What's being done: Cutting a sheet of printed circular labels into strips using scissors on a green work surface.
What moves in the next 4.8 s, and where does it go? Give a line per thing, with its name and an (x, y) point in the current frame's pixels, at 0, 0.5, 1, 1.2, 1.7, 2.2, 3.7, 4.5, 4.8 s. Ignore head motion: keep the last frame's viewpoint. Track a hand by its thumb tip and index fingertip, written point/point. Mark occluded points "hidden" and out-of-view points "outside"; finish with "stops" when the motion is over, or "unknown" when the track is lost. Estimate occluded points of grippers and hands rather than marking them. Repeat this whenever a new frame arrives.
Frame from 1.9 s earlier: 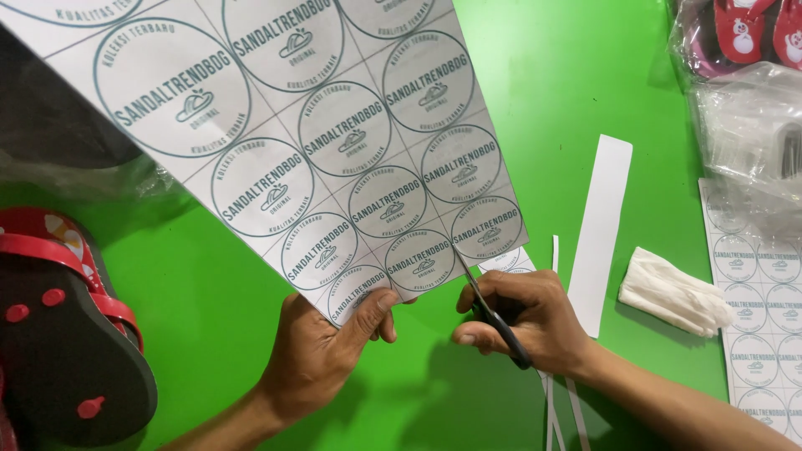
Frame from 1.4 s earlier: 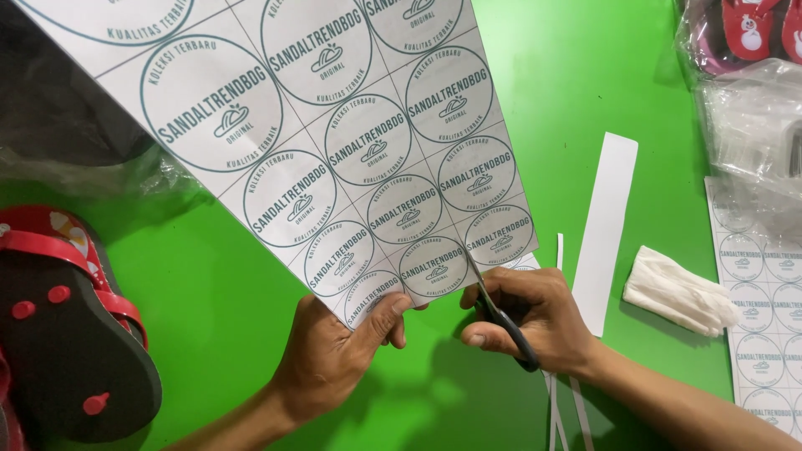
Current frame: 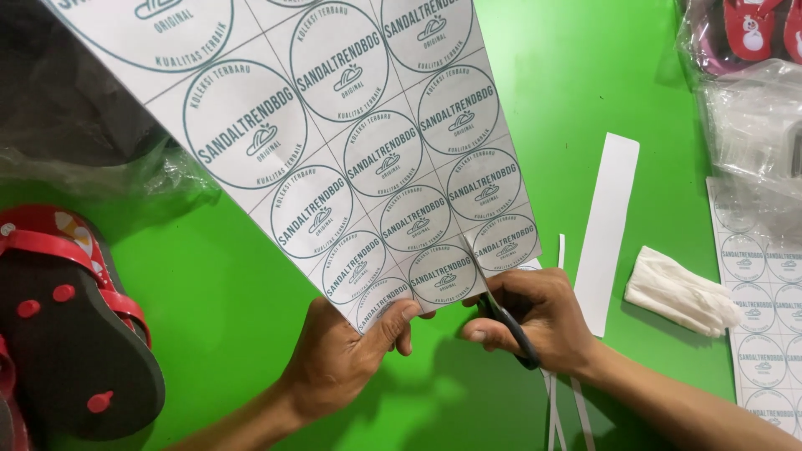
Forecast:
white sheet of round printed labels: (387, 163) (390, 162) (388, 163) (394, 163) (425, 180) (389, 159) (405, 168) (398, 164) (396, 165)
black-handled scissors: (500, 312) (498, 310) (500, 308) (501, 311) (513, 310) (491, 290) (492, 284) (488, 280) (485, 278)
right hand: (468, 334)/(468, 308) (469, 333)/(471, 310) (467, 327)/(477, 314) (466, 333)/(485, 327) (483, 332)/(479, 311) (460, 316)/(464, 295) (457, 306)/(470, 300) (451, 298)/(472, 297) (451, 299)/(467, 295)

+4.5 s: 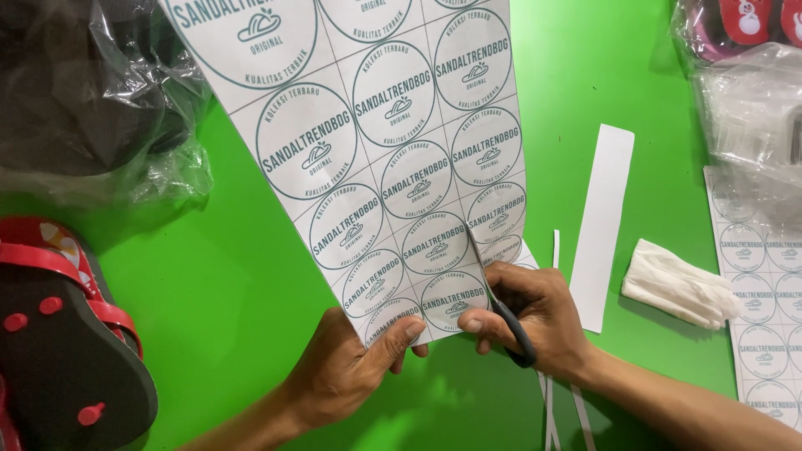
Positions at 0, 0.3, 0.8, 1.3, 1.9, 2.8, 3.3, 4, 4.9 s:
white sheet of round printed labels: (419, 187) (417, 187) (429, 204) (424, 202) (421, 199) (431, 216) (427, 212) (437, 241) (451, 257)
black-handled scissors: (496, 304) (494, 303) (498, 304) (494, 301) (492, 300) (496, 299) (494, 294) (502, 331) (508, 325)
left hand: (420, 323)/(426, 318) (421, 323)/(426, 331) (426, 334)/(434, 325) (425, 334)/(431, 330) (425, 333)/(433, 330) (429, 342)/(433, 351) (429, 340)/(433, 351) (399, 322)/(422, 305) (409, 335)/(382, 375)
right hand: (460, 319)/(479, 320) (460, 320)/(475, 318) (464, 323)/(481, 317) (461, 319)/(484, 318) (459, 319)/(484, 319) (467, 312)/(481, 308) (461, 310)/(485, 310) (467, 348)/(515, 342) (478, 340)/(498, 333)

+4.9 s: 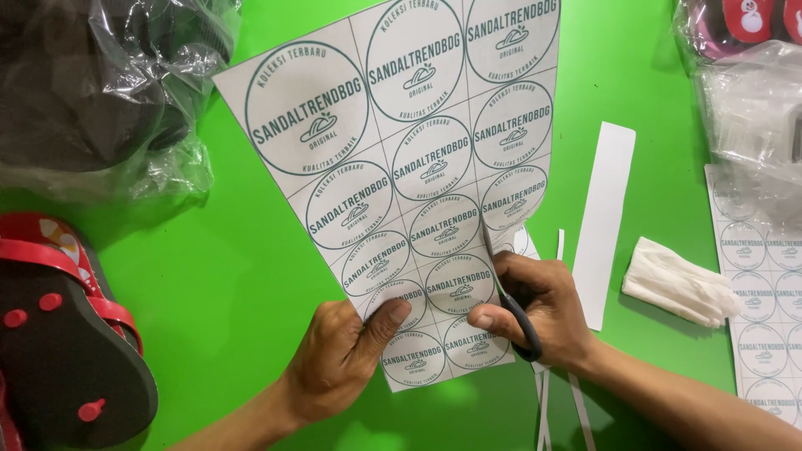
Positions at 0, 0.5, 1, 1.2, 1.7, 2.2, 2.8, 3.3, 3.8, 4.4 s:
white sheet of round printed labels: (445, 231) (432, 226) (399, 219) (397, 218) (404, 228) (418, 228) (446, 236) (465, 250) stops
black-handled scissors: (504, 297) (496, 289) (468, 276) (467, 275) (467, 269) (479, 271) (501, 287) (515, 290) stops
left hand: (404, 310)/(380, 350) (393, 306)/(405, 323) (372, 304)/(397, 295) (372, 304)/(395, 292) (384, 313)/(398, 303) (388, 311)/(404, 295) (409, 315)/(428, 295) (424, 323)/(435, 324) (426, 325)/(442, 314) (425, 323)/(445, 308)
right hand: (473, 312)/(494, 304) (458, 306)/(488, 301) (436, 297)/(466, 291) (435, 295)/(466, 289) (446, 291)/(481, 282) (448, 290)/(483, 286) (465, 301)/(506, 305) (484, 303)/(517, 305) (485, 303)/(511, 304) (483, 297)/(497, 297)

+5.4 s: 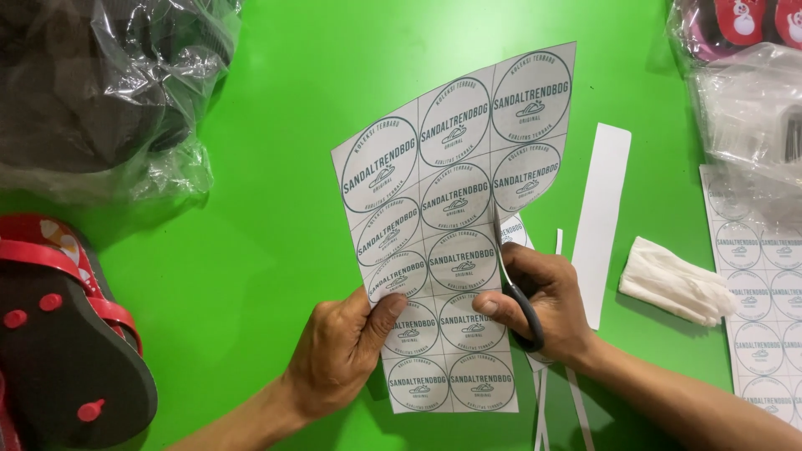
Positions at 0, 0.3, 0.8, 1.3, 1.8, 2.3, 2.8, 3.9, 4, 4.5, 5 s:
white sheet of round printed labels: (460, 261) (460, 262) (460, 261) (459, 260) (459, 262) (472, 277) (472, 275) (473, 283) stops
left hand: (399, 307)/(400, 318) (399, 308)/(399, 324) (402, 309)/(397, 329) (401, 308)/(399, 328) (401, 309)/(393, 333) (410, 320)/(403, 327) (411, 316)/(399, 331) (415, 310)/(399, 337) (415, 310)/(391, 339) (418, 310)/(398, 341) (419, 311)/(406, 340)
right hand: (479, 300)/(505, 298) (478, 298)/(506, 299) (475, 296)/(500, 298) (474, 296)/(491, 296) (475, 296)/(499, 298) (489, 300)/(502, 296) (487, 292)/(527, 300) (487, 287)/(531, 290) (489, 287)/(529, 287) (489, 284)/(529, 289) (485, 283)/(517, 289)

